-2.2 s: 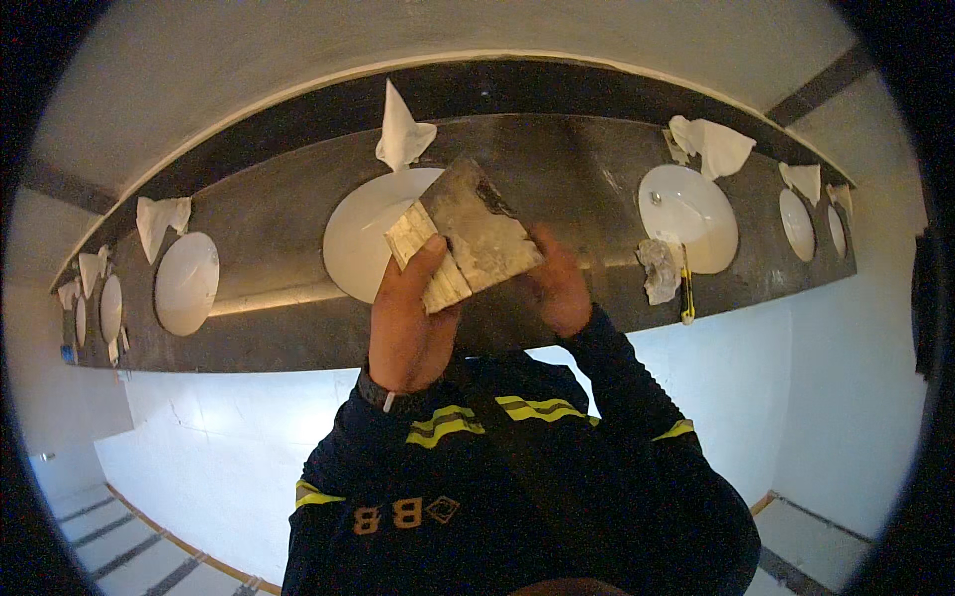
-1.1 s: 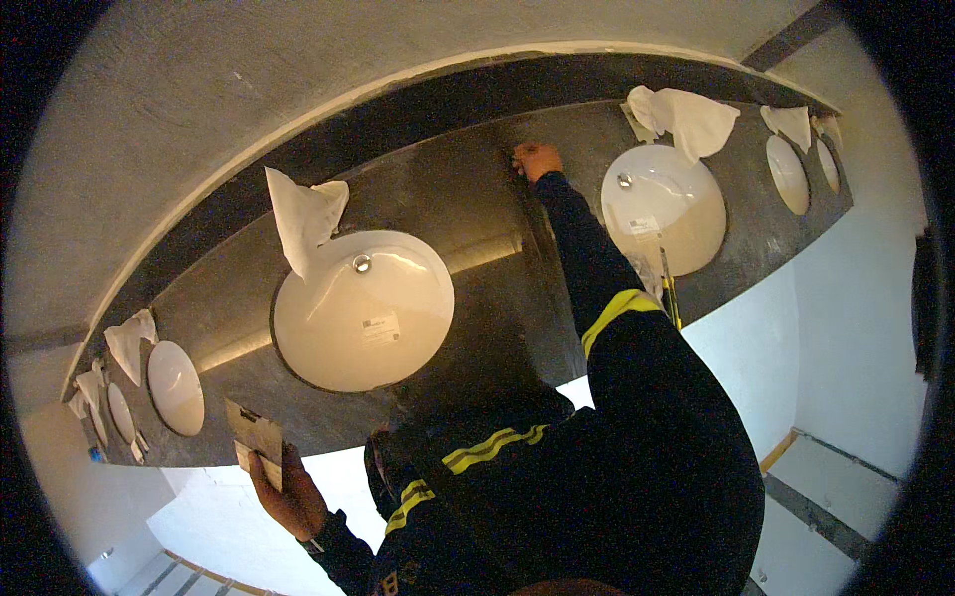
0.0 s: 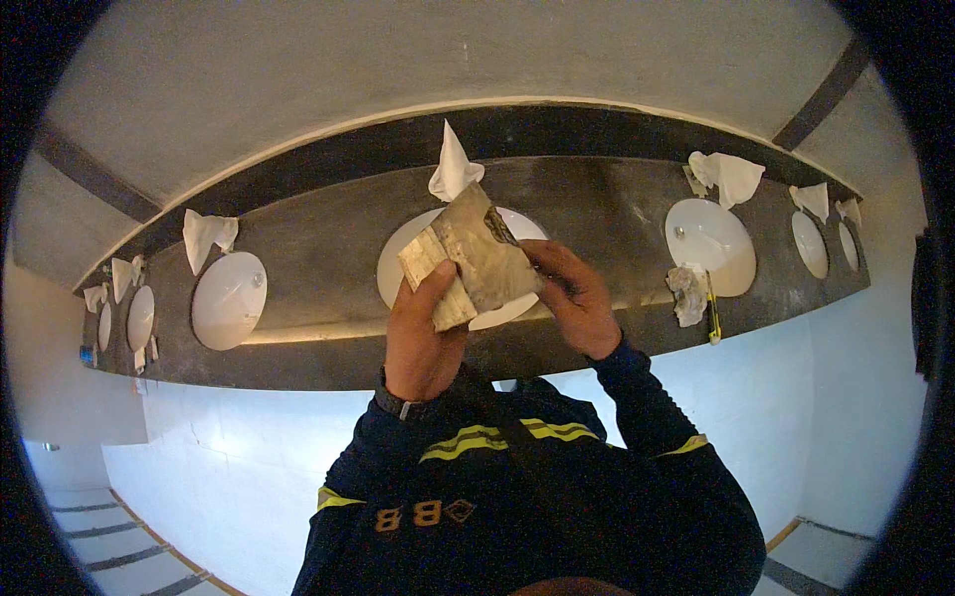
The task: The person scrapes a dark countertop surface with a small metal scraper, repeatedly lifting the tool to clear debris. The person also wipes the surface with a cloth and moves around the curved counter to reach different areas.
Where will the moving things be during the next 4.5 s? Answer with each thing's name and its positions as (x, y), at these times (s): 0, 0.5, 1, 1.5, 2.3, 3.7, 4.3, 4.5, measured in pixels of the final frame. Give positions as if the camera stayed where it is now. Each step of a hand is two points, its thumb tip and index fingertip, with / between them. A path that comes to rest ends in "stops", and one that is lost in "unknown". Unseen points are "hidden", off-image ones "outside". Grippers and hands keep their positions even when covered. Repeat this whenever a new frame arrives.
wide metal scraper with wooden handle: (467, 258) (369, 325) (425, 394) (412, 358) (383, 322) (314, 281) (326, 277) (328, 276)
small narrow metal scraper: (543, 274) (498, 344) (500, 382) (496, 400) (505, 305) (566, 163) (571, 155) (579, 153)
left hand: (439, 267)/(449, 245) (356, 363)/(330, 327) (415, 422)/(411, 403) (382, 376)/(401, 339) (368, 354)/(361, 332) (330, 308)/(310, 281) (334, 288)/(310, 276) (338, 289)/(309, 275)
right hand: (534, 280)/(524, 245) (518, 351)/(521, 336) (525, 393)/(522, 369) (506, 412)/(480, 379) (556, 340)/(511, 313) (558, 163)/(569, 164) (562, 158)/(574, 156) (570, 153)/(583, 152)

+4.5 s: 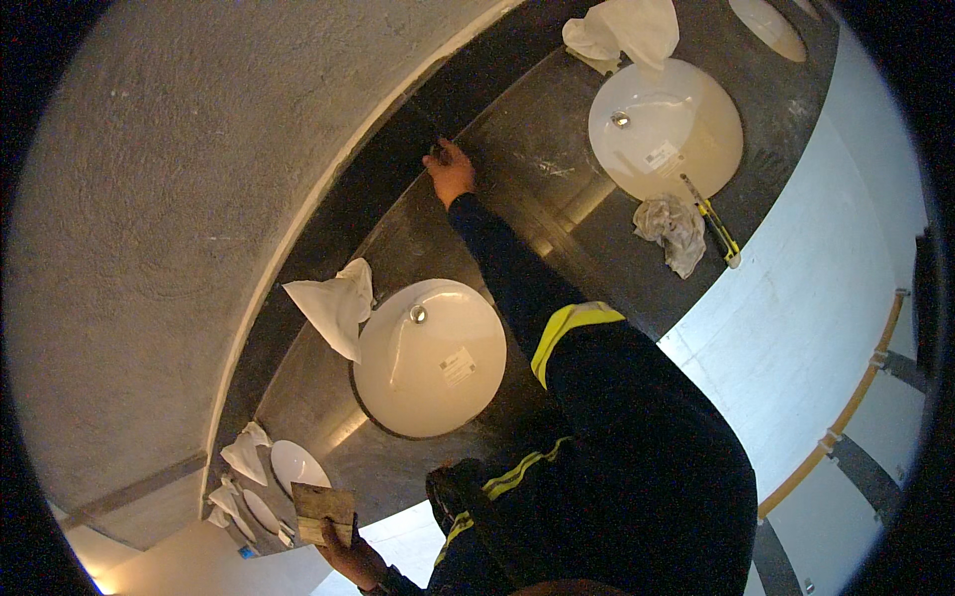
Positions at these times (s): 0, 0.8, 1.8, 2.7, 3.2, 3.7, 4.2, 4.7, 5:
small narrow metal scraper: (437, 149) (467, 161) (444, 141) (454, 147) (481, 148) (458, 154) (459, 147) (462, 149) (461, 161)
left hand: (335, 523)/(314, 516) (348, 515)/(329, 509) (335, 520)/(331, 509) (338, 524)/(330, 514) (340, 521)/(328, 512) (335, 522)/(325, 511) (337, 520)/(326, 511) (351, 520)/(336, 512) (356, 520)/(333, 515)
right hand: (427, 159)/(441, 142) (471, 154)/(466, 159) (447, 137)/(444, 142) (455, 138)/(454, 145) (478, 145)/(474, 149) (459, 149)/(456, 153) (461, 138)/(457, 142) (466, 141)/(461, 145) (466, 158)/(462, 162)

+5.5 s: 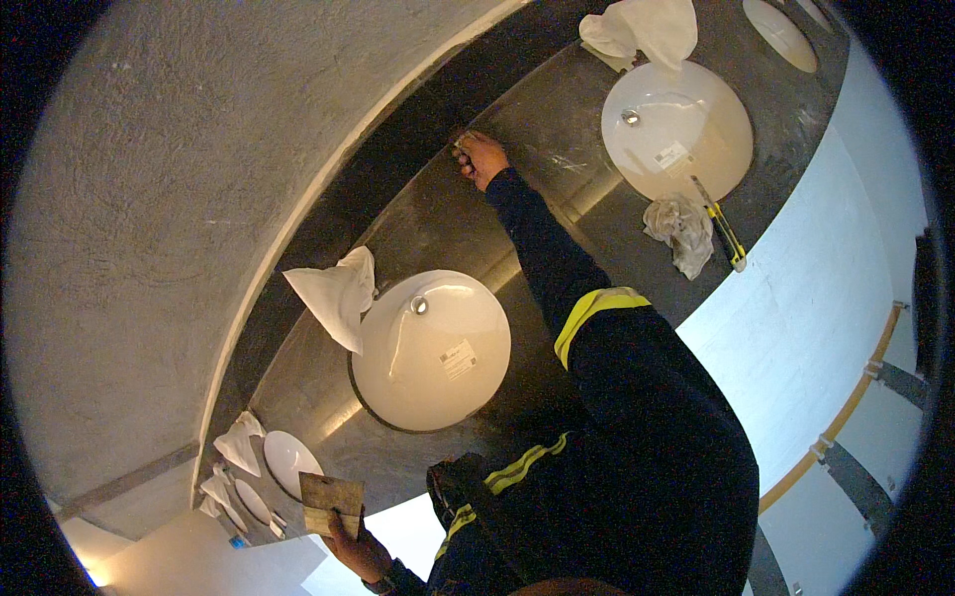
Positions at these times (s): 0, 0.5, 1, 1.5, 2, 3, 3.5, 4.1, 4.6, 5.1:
small narrow metal scraper: (460, 142) (475, 142) (463, 125) (458, 131) (437, 126) (431, 116) (453, 100) (469, 146) (455, 124) (436, 98)
left hand: (340, 516)/(328, 507) (336, 517)/(329, 507) (331, 517)/(329, 505) (342, 514)/(329, 507) (350, 513)/(332, 506) (351, 503)/(328, 496) stops
right hand: (461, 139)/(459, 141) (474, 138)/(474, 139) (470, 123)/(466, 128) (455, 137)/(459, 122) (431, 137)/(441, 119) (418, 123)/(436, 103) (459, 122)/(462, 96) (473, 141)/(471, 145) (457, 121)/(455, 125) (446, 97)/(438, 100)

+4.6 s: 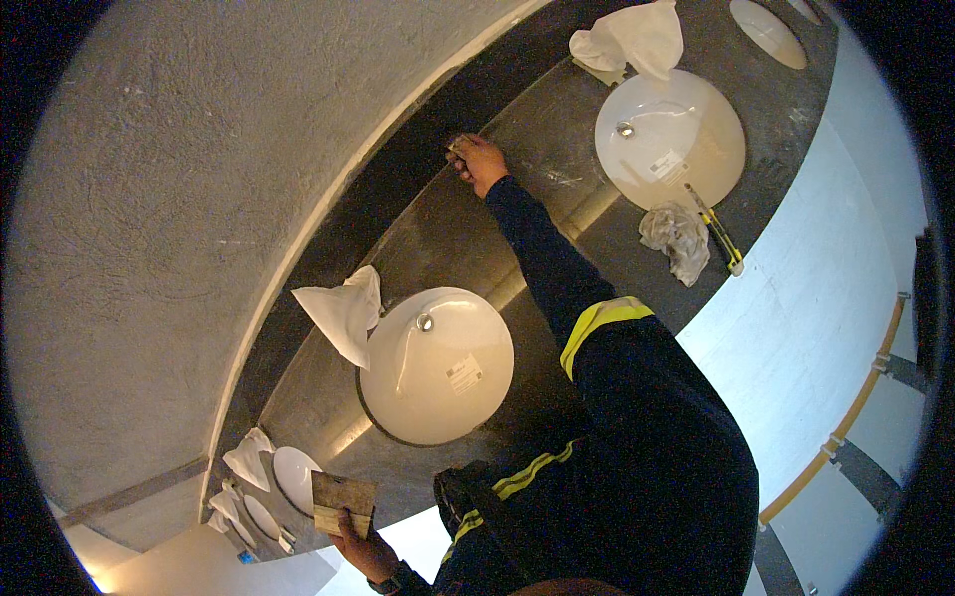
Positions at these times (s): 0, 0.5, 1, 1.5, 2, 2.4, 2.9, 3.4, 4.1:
small narrow metal scraper: (454, 145) (434, 120) (475, 154) (471, 149) (461, 139) (452, 124) (449, 122) (438, 112) (436, 109)
right hand: (456, 141)/(454, 145) (443, 119)/(436, 122) (478, 148)/(476, 150) (475, 146)/(472, 146) (467, 134)/(462, 137) (459, 121)/(452, 128) (461, 136)/(452, 125) (444, 131)/(437, 108) (440, 120)/(438, 103)

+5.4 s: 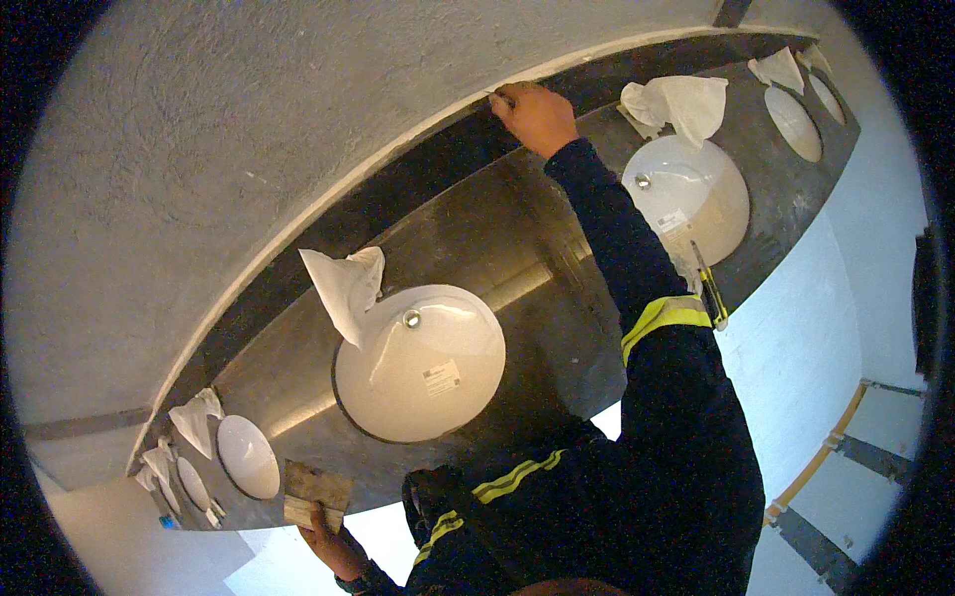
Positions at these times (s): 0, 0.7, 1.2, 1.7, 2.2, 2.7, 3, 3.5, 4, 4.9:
small narrow metal scraper: (497, 98) (492, 94) (488, 91) (482, 101) (505, 112) (493, 115) (497, 131) (495, 125) (486, 112) (522, 137)
left hand: (312, 508)/(300, 496) (331, 510)/(308, 501) (320, 516)/(310, 505) (319, 512)/(308, 502) (326, 508)/(306, 501) (311, 502)/(302, 492) stops
right hand: (500, 99)/(508, 91) (450, 98)/(458, 96) (505, 86)/(494, 79) (505, 93)/(490, 88) (510, 122)/(505, 105) (501, 136)/(501, 115) (501, 142)/(502, 122) (493, 130)/(499, 113) (485, 117)/(490, 105) (519, 139)/(520, 128)

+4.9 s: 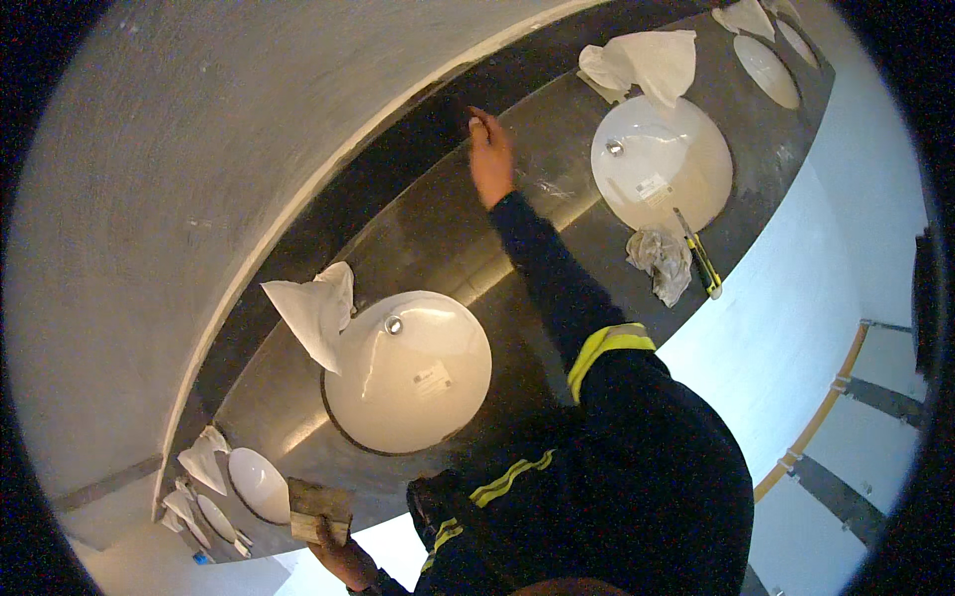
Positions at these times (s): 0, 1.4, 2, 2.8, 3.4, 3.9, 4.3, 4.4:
small narrow metal scraper: (472, 119) (441, 118) (446, 135) (455, 140) (456, 141) (444, 152) (454, 149) (456, 148)
right hand: (469, 123)/(469, 110) (439, 128)/(443, 119) (437, 141)/(440, 133) (446, 146)/(448, 135) (451, 145)/(458, 135) (439, 157)/(444, 148) (449, 154)/(455, 143) (447, 155)/(453, 143)

